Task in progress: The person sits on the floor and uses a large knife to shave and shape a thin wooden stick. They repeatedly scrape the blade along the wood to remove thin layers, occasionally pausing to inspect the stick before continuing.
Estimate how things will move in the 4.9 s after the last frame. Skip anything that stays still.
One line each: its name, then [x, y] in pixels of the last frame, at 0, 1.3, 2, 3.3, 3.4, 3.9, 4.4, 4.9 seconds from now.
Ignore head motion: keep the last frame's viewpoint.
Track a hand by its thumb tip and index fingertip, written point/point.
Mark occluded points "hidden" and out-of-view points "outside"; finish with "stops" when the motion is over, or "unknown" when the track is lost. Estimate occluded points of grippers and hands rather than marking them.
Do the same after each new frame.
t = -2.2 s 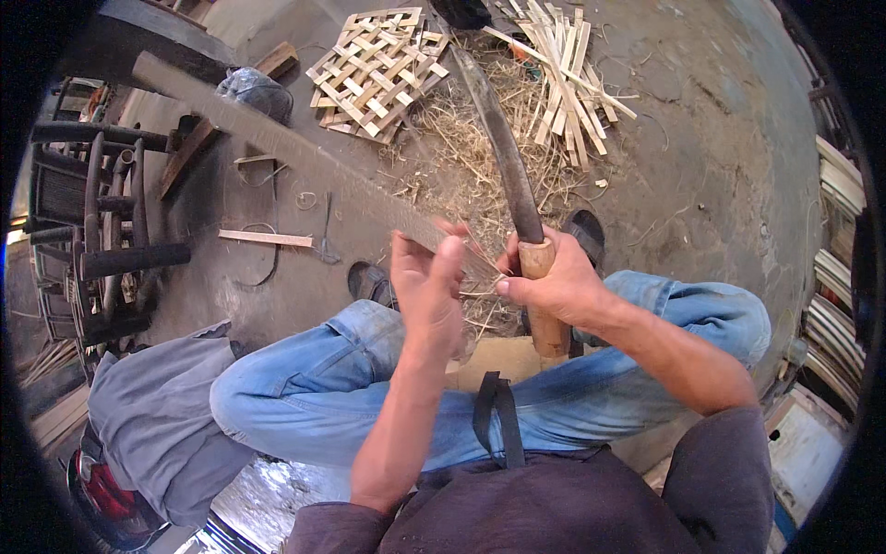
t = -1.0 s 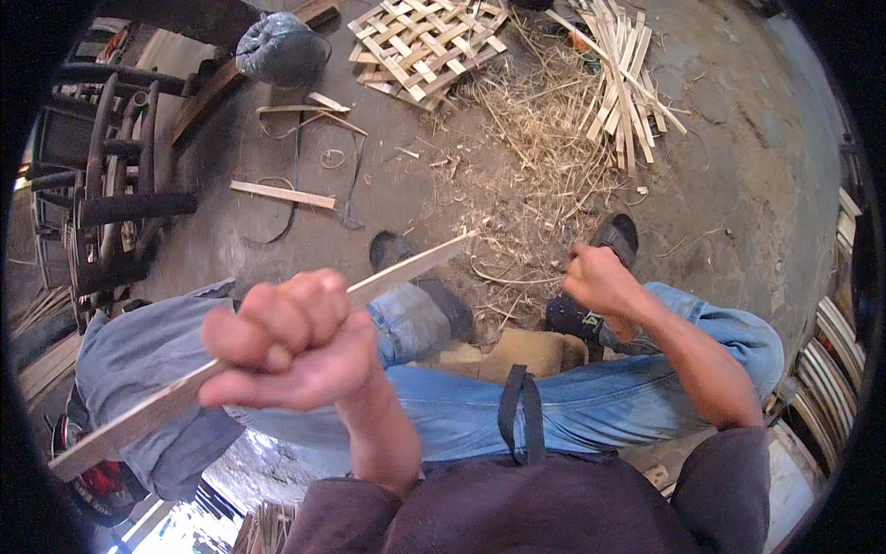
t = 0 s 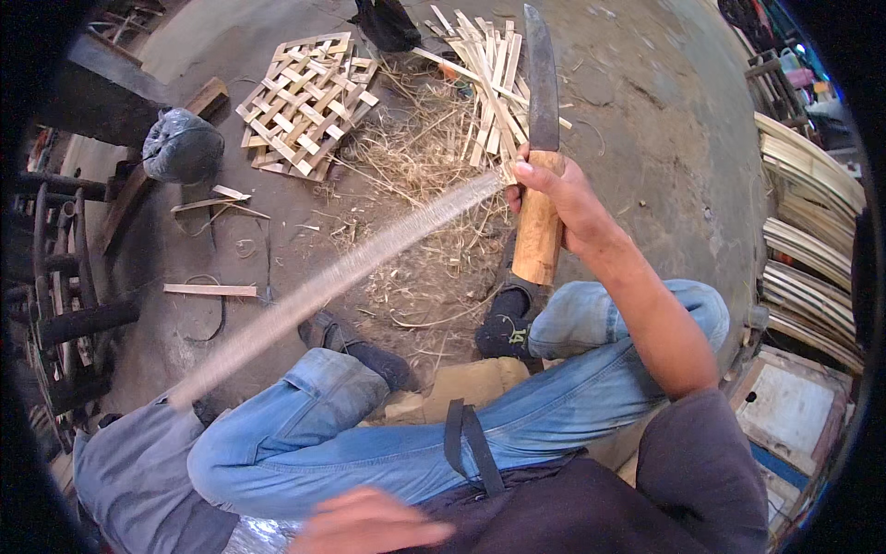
thin flat wooden stick: [346, 273] [405, 406] [406, 396] [414, 394] [412, 396] [417, 397] [420, 391] [424, 390]
large knife with wooden handle: [544, 143] [394, 331] [408, 295] [419, 285] [426, 364] [431, 284] [429, 279] [449, 252]
left hand: outside/[435, 520] [411, 406]/[439, 405] [443, 410]/[414, 424] [453, 406]/[421, 414] [451, 410]/[417, 412] [466, 416]/[431, 411] [455, 407]/[425, 405] [467, 414]/[432, 406]
right hand: [513, 168]/[515, 164] [461, 361]/[454, 326] [477, 290]/[471, 283] [490, 300]/[492, 295] [494, 304]/[491, 297] [512, 276]/[506, 274] [505, 308]/[504, 304] [517, 278]/[512, 274]

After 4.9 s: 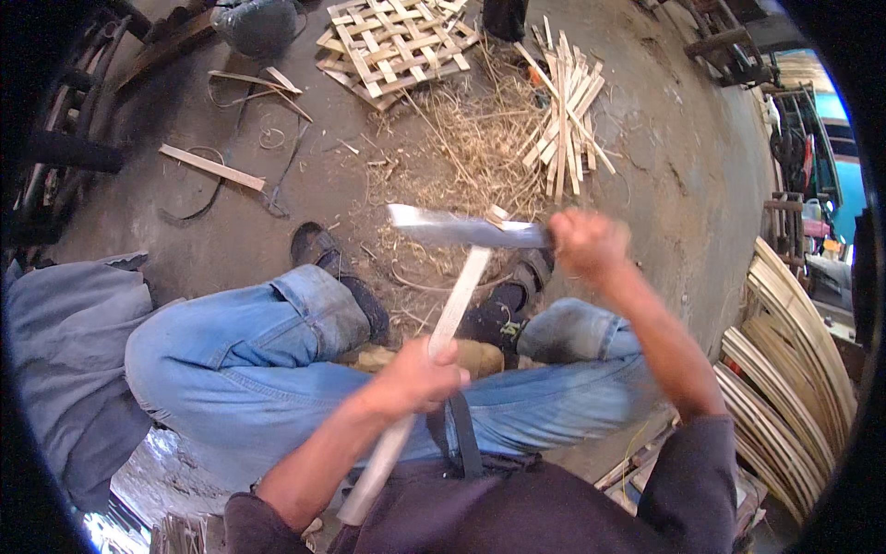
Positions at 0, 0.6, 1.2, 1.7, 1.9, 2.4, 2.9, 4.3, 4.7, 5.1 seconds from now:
thin flat wooden stick: [438, 349] [448, 341] [444, 341] [445, 338] [448, 336] [452, 342] [395, 355] [391, 326] [398, 336] [406, 343]
large knife with wooden handle: [491, 233] [481, 229] [443, 301] [468, 244] [491, 213] [515, 216] [497, 205] [427, 216] [430, 231] [453, 232]
left hand: [474, 386]/[440, 368] [483, 363]/[449, 350] [479, 365]/[445, 357] [483, 367]/[448, 358] [484, 361]/[447, 351] [482, 372]/[445, 361] [426, 390]/[396, 385] [389, 339]/[401, 364] [399, 360]/[397, 390] [405, 363]/[399, 396]
right hand: [542, 281]/[540, 275] [540, 263]/[542, 260] [519, 299]/[518, 296] [537, 268]/[537, 263] [547, 242]/[550, 243] [567, 231]/[571, 231] [555, 251]/[556, 234] [498, 241]/[501, 229] [493, 290]/[494, 279] [515, 258]/[518, 254]

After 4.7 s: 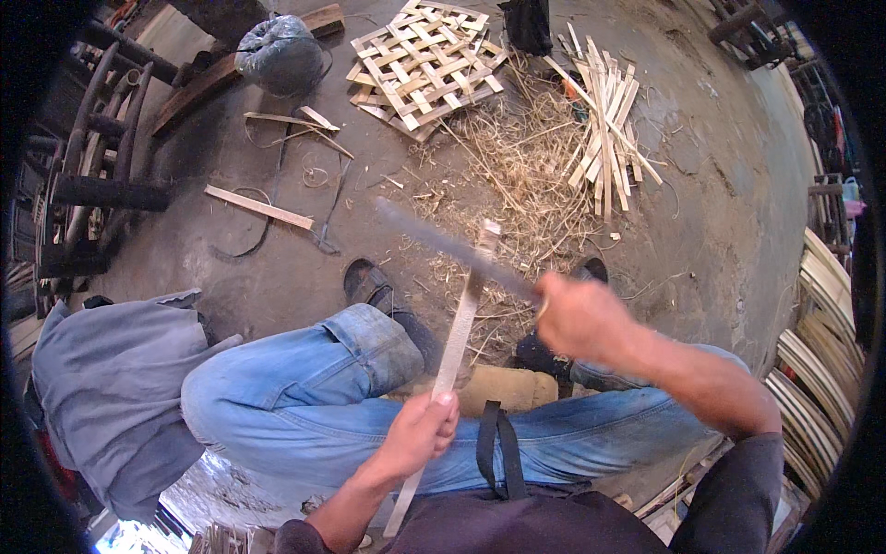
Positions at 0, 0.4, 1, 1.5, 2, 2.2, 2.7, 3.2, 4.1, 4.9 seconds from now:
thin flat wooden stick: [448, 368] [457, 374] [452, 371] [442, 366] [454, 381] [460, 382] [455, 386] [456, 369] [487, 377] [466, 372]
large knife with wooden handle: [478, 260] [501, 259] [533, 232] [495, 297] [517, 269] [527, 263] [514, 312] [487, 352] [565, 224] [508, 296]
left hand: [450, 392]/[448, 419] [455, 394]/[450, 425] [456, 396]/[448, 427] [446, 392]/[437, 427] [452, 399]/[441, 432] [458, 405]/[445, 438] [453, 404]/[442, 437] [469, 400]/[469, 402] [479, 415]/[500, 425] [475, 426]/[474, 411]
right hand: [543, 317]/[545, 305] [564, 282]/[568, 277] [604, 274]/[605, 269] [564, 332]/[567, 320] [584, 294]/[587, 285] [591, 293]/[595, 287] [600, 303]/[602, 300] [557, 375]/[561, 366] [537, 251]/[544, 243] [574, 334]/[577, 322]

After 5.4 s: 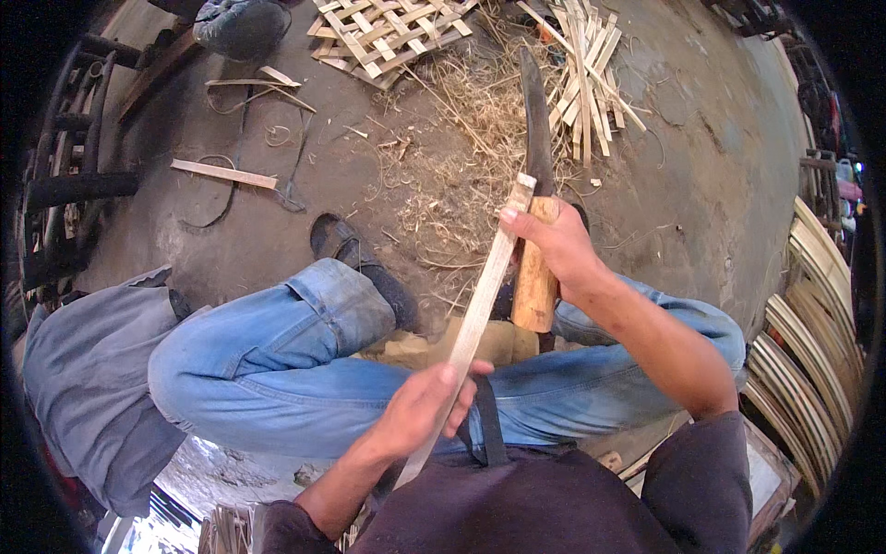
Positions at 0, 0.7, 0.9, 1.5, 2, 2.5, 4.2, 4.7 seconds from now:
thin flat wooden stick: [473, 327] [474, 335] [465, 343] [471, 332] [443, 306] [430, 288] [451, 318] [452, 301]
large knife with wooden handle: [540, 187] [539, 174] [522, 175] [529, 173] [452, 341] [449, 310] [484, 265] [503, 236]
left hand: [458, 367]/[478, 374] [376, 305]/[379, 311] [320, 248]/[327, 248] [469, 390]/[493, 382] [445, 361]/[442, 379] [440, 328]/[435, 357] [443, 390]/[436, 417] [440, 375]/[433, 406]
right hand: [498, 215]/[508, 218] [507, 223]/[510, 220] [494, 238]/[497, 231] [498, 231]/[498, 224] [523, 343]/[525, 332] [525, 317]/[530, 307] [578, 236]/[582, 234] [568, 284]/[576, 274]

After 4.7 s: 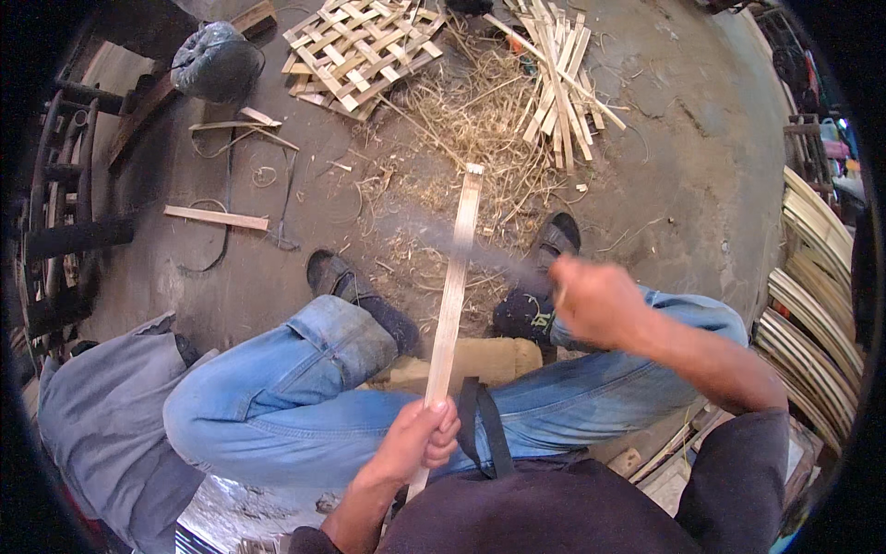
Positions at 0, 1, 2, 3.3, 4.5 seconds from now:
thin flat wooden stick: [447, 327] [448, 323] [479, 356] [453, 359] [472, 357]
large knife with wooden handle: [491, 258] [466, 282] [544, 197] [499, 247] [480, 273]
left hand: [443, 399]/[439, 429] [448, 391]/[444, 424] [458, 435]/[456, 463] [454, 398]/[460, 423] [462, 407]/[454, 437]
right hand: [560, 297]/[566, 286] [553, 298]/[557, 286] [505, 241]/[509, 235] [558, 284]/[562, 271] [557, 296]/[556, 284]

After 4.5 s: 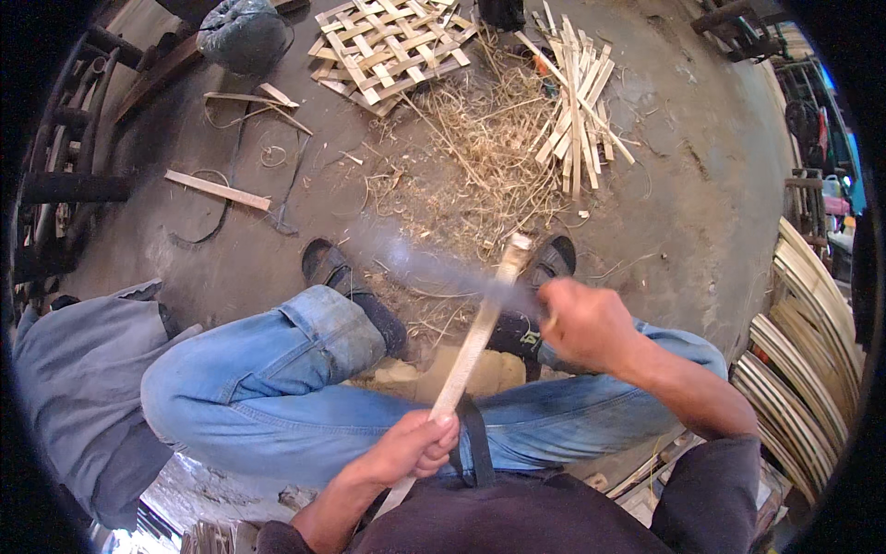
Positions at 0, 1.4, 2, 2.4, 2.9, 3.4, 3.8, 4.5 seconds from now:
thin flat wooden stick: [462, 367] [451, 361] [433, 345] [443, 355] [462, 352] [433, 339] [424, 339] [418, 314]
large knife with wooden handle: [478, 285] [531, 221] [417, 349] [518, 202] [544, 209] [452, 360] [510, 200] [455, 251]
left hand: [448, 416]/[437, 444] [442, 411]/[458, 428] [417, 416]/[435, 433] [430, 419]/[432, 442] [447, 426]/[459, 436] [433, 388]/[444, 408] [429, 379]/[425, 404] [412, 360]/[427, 379]
right hand: [550, 317]/[551, 304] [493, 270]/[506, 253] [475, 367]/[481, 349] [566, 286]/[572, 278] [512, 251]/[518, 237] [522, 350]/[534, 334] [560, 274]/[564, 265] [514, 301]/[531, 280]

